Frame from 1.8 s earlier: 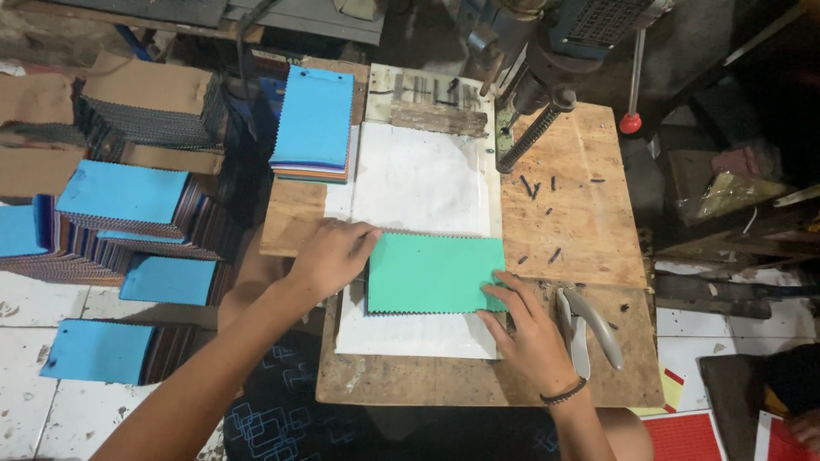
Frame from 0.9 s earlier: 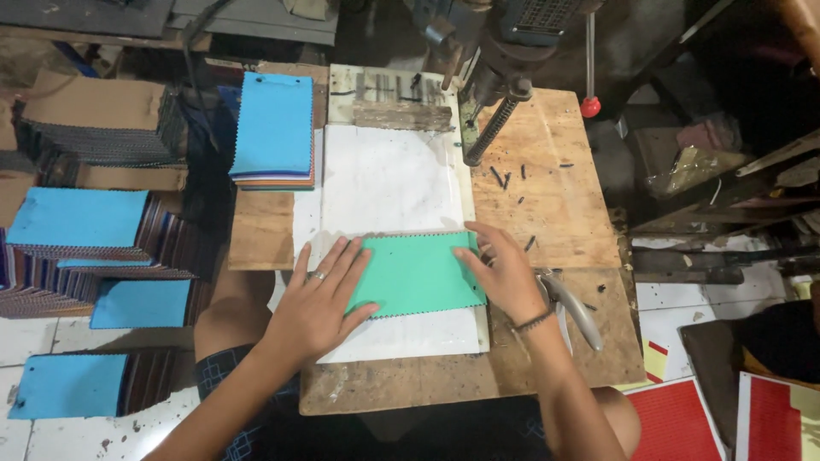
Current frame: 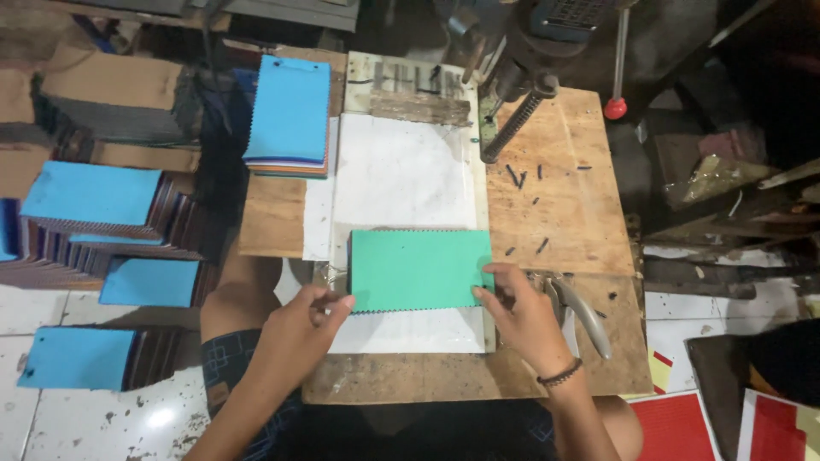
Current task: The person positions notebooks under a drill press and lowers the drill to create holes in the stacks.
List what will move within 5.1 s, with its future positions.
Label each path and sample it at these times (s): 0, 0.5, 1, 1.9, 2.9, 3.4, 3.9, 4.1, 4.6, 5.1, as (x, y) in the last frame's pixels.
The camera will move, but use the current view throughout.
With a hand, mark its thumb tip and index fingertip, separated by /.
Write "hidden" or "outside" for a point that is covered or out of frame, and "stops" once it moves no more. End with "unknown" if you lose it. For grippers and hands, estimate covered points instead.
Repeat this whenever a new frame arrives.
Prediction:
green-topped stack of swatch sheets: (420, 270) (423, 272) (425, 274) (427, 269) (451, 147) (452, 148) (447, 153) stops
left hand: (349, 302)/(333, 296) (388, 241)/(346, 252) (383, 246)/(351, 226) (375, 328)/(375, 291) (397, 186)/(401, 154) (460, 197)/(445, 137) (439, 197)/(421, 132) (439, 197)/(422, 132) (434, 202)/(409, 128) (437, 202)/(411, 131)
right hand: (479, 294)/(487, 273) (479, 295)/(486, 273) (481, 296)/(486, 272) (478, 323)/(484, 292) (500, 195)/(518, 174) (500, 194)/(516, 174) (498, 198)/(514, 176) stops

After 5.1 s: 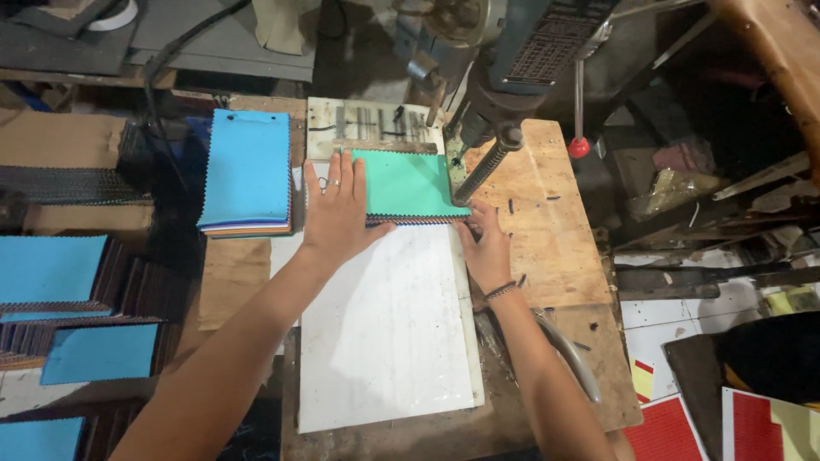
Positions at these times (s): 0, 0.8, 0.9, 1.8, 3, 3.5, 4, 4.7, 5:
drill press feed handle with red knobs: (579, 95) (660, 14) (660, 8) outside (656, 25) (659, 34) (655, 46) (649, 57) (648, 60)
right hand: (457, 224)/(471, 203) outside unknown

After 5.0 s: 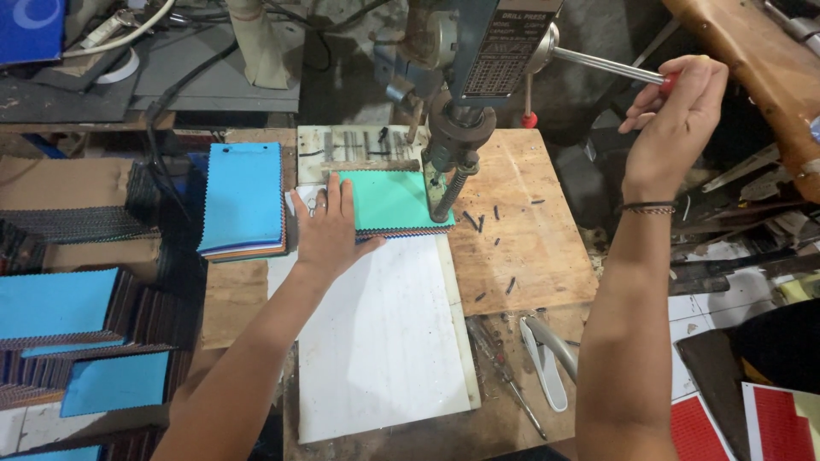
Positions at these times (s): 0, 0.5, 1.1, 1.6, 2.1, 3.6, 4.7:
drill press feed handle with red knobs: (605, 64) (604, 70) (603, 73) (601, 79) (598, 81) (592, 88) (588, 92)
right hand: (703, 63)/(666, 71) (699, 75)/(663, 79) (693, 84)/(660, 86) (689, 92)/(654, 90) (681, 99)/(651, 95) (666, 117)/(641, 111) (655, 127)/(634, 118)

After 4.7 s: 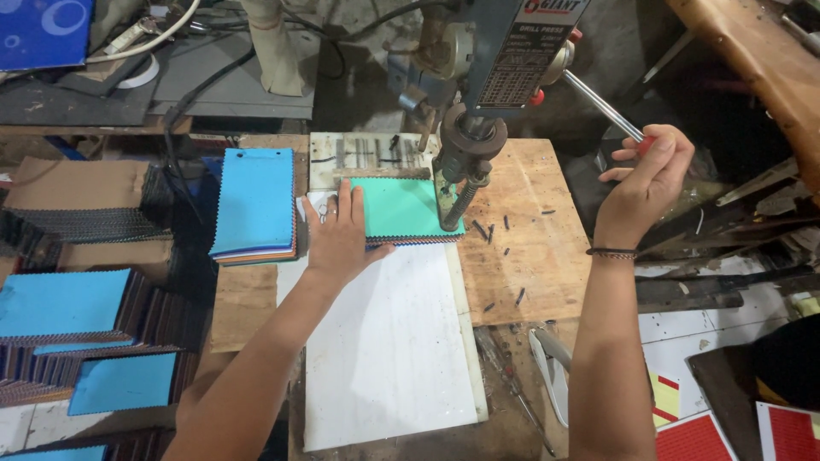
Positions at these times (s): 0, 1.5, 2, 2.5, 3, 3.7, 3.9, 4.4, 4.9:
drill press feed handle with red knobs: (602, 105) (600, 109) (599, 108) (599, 104) (586, 94) (582, 97) stops
right hand: (671, 141)/(649, 132) (659, 148)/(638, 139) (658, 149)/(638, 140) (643, 115)/(642, 160) (594, 96)/(631, 155) (589, 106)/(620, 160) (588, 107)/(617, 160) (584, 112)/(594, 147) (581, 117)/(592, 152)

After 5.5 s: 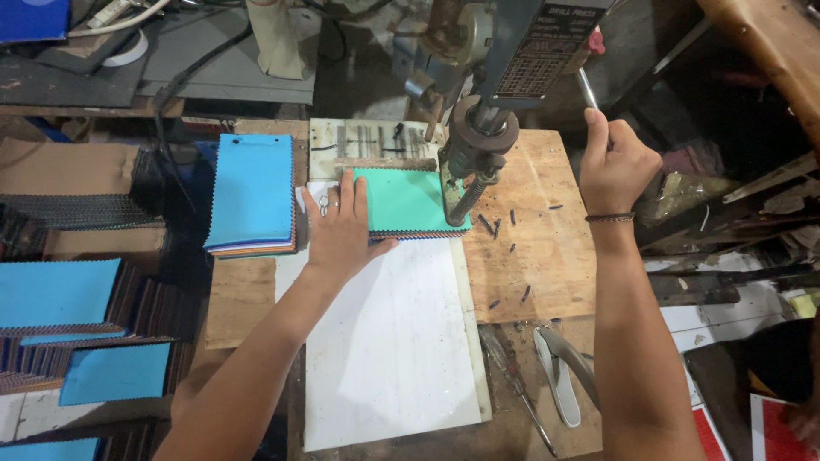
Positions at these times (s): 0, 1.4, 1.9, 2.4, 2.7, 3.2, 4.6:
right hand: (593, 111)/(595, 145) (597, 115)/(589, 152) (596, 117)/(588, 155) (596, 118)/(585, 156) (598, 120)/(586, 158) (598, 124)/(586, 160) (589, 117)/(575, 153)

